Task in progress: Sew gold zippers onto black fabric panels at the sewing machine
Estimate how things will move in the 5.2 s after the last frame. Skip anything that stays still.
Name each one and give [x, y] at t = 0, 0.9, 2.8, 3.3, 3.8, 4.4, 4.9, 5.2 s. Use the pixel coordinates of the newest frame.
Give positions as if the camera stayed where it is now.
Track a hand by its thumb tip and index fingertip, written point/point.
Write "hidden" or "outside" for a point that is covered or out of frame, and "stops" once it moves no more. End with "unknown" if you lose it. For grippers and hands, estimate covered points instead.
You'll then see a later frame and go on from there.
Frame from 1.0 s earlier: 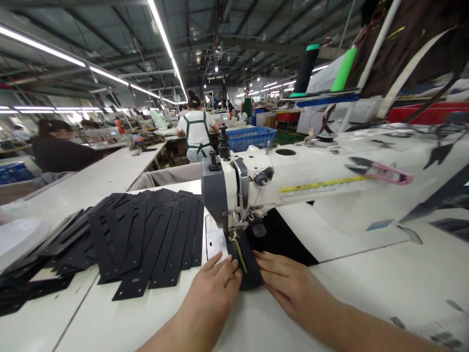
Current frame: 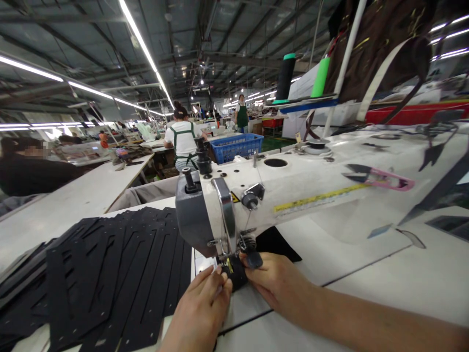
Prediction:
black fabric panel with gold zipper: [258, 246] [259, 245] hidden [290, 290] [297, 318] [286, 303] [290, 298] [287, 309]
left hand: [225, 297]/[236, 288] [224, 279]/[227, 283] unknown
right hand: [249, 275]/[244, 288] [247, 264]/[241, 275] unknown

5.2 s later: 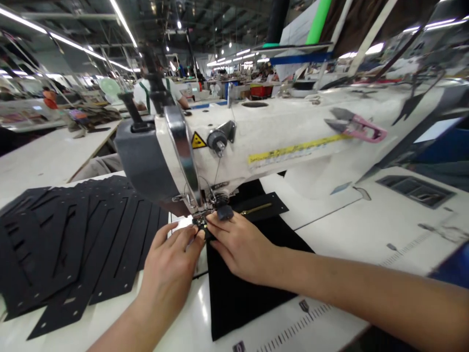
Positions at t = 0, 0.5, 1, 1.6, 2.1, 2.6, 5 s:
black fabric panel with gold zipper: [252, 254] [251, 256] [246, 248] [244, 245] [240, 265] [239, 314] [242, 297]
left hand: [196, 243]/[207, 237] [202, 242]/[207, 237] [195, 236]/[201, 239] [196, 231]/[199, 234] [166, 300]/[193, 287] [205, 262]/[217, 254] [198, 242]/[212, 243]
right hand: [212, 242]/[203, 229] [213, 241]/[204, 228] [212, 237]/[198, 230] [210, 235]/[194, 226] [271, 292]/[250, 286] [252, 245]/[258, 265] outside/[142, 336]

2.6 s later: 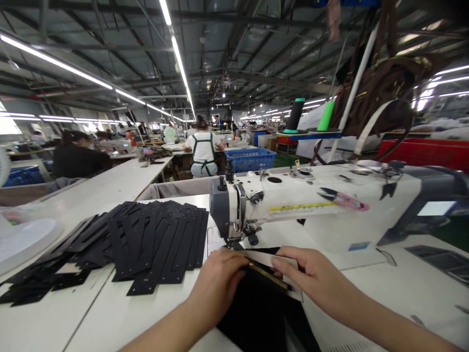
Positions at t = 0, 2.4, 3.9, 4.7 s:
black fabric panel with gold zipper: [262, 305] [264, 304] [276, 302] [280, 294]
left hand: [241, 269]/[249, 265] [239, 253]/[247, 255] [231, 280]/[241, 280] [231, 284]/[241, 274]
right hand: [273, 258]/[276, 277] outside/[192, 313] [271, 237]/[275, 236] unknown

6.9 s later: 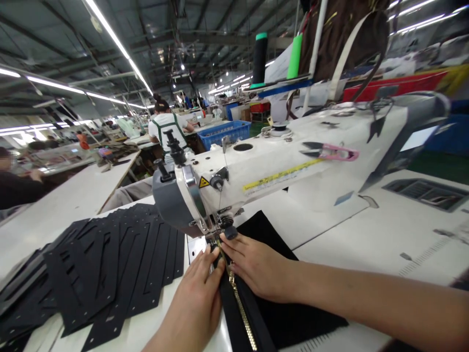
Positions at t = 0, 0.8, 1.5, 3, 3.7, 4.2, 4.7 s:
black fabric panel with gold zipper: [264, 288] [256, 274] [245, 260] [247, 250] stops
left hand: [211, 284]/[228, 262] [213, 284]/[228, 274] [210, 267]/[222, 256] [219, 291]/[232, 283] [213, 281]/[228, 273] [213, 283]/[228, 274] [212, 286]/[226, 275]
right hand: [229, 266]/[219, 246] [233, 277]/[221, 254] [224, 251]/[217, 244] [234, 268]/[220, 252] [222, 239]/[230, 239] [221, 236]/[230, 235] [230, 287]/[219, 264]

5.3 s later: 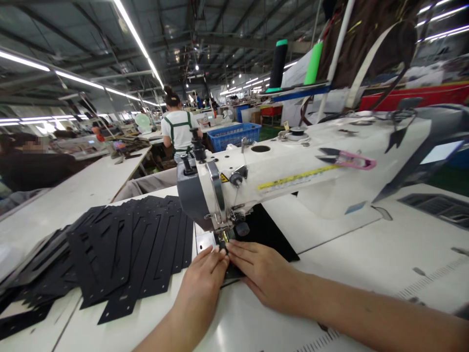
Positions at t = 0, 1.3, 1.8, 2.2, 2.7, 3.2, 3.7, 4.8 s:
black fabric panel with gold zipper: [254, 237] [250, 223] [247, 222] [250, 231] [250, 225] [252, 222] [250, 223] [268, 265]
left hand: [222, 267]/[232, 263] [222, 255]/[221, 249] [222, 251]/[222, 254] [218, 267]/[228, 263] [219, 258]/[227, 251] [220, 250]/[226, 250] [216, 246]/[223, 247] [212, 252]/[221, 249]
right hand: [239, 274]/[225, 257] [232, 241]/[237, 248] [250, 247]/[244, 248] [237, 265]/[228, 257] [234, 245]/[224, 244] [233, 245]/[223, 247] [231, 244]/[225, 249] [262, 305]/[248, 304]

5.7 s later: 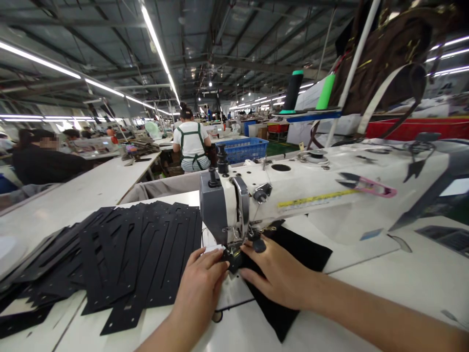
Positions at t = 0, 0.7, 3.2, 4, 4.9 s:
black fabric panel with gold zipper: [278, 262] [265, 240] [288, 292] [270, 283] [270, 278]
left hand: [224, 268]/[232, 267] [227, 259]/[233, 263] [250, 297]/[256, 298] [236, 270]/[236, 267] [229, 259]/[233, 264]
right hand: [246, 268]/[240, 253] [243, 259]/[235, 256] [273, 226]/[272, 224] [246, 266]/[239, 257] [244, 258]/[236, 256]

